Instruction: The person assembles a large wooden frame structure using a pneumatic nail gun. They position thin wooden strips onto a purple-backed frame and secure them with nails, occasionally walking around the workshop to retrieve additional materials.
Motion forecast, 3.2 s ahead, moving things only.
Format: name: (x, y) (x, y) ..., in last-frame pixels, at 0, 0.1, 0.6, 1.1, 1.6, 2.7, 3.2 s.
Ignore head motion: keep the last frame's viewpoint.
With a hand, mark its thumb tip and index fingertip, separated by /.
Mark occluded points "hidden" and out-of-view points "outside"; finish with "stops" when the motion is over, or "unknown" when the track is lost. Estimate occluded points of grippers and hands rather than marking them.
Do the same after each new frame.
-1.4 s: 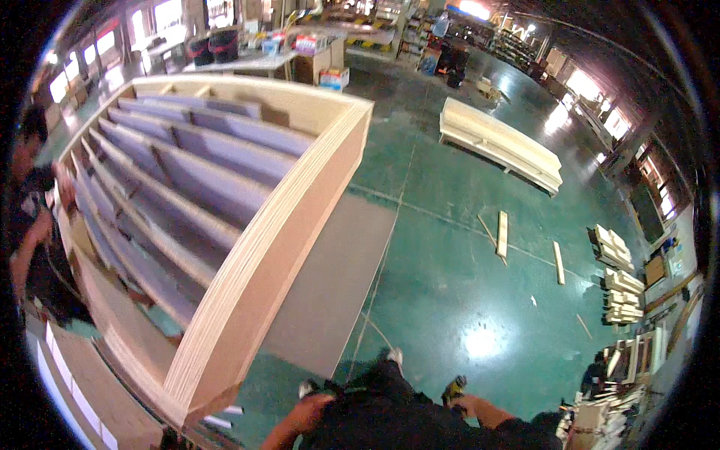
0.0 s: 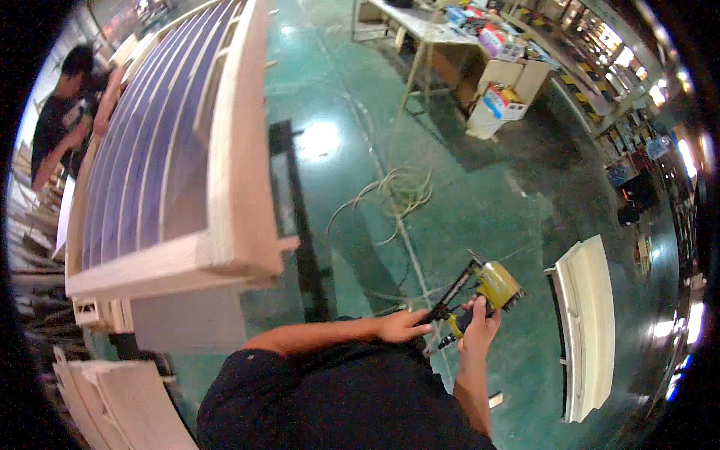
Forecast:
yellow pneumatic nail gun: (477, 295) (486, 259) (409, 108) (306, 154) (331, 153) (346, 140) (348, 147)
left hand: (427, 329)/(427, 318) (429, 307)/(430, 300) (402, 154)/(400, 155) (317, 164)/(314, 167) (343, 156)/(344, 158) (364, 143)/(364, 144) (364, 151)/(363, 154)
right hand: (476, 299)/(477, 294) (493, 258)/(489, 256) (414, 95)/(406, 107) (365, 65)/(366, 66) (438, 46)/(445, 44) (462, 49)/(466, 48) (432, 12)/(435, 13)

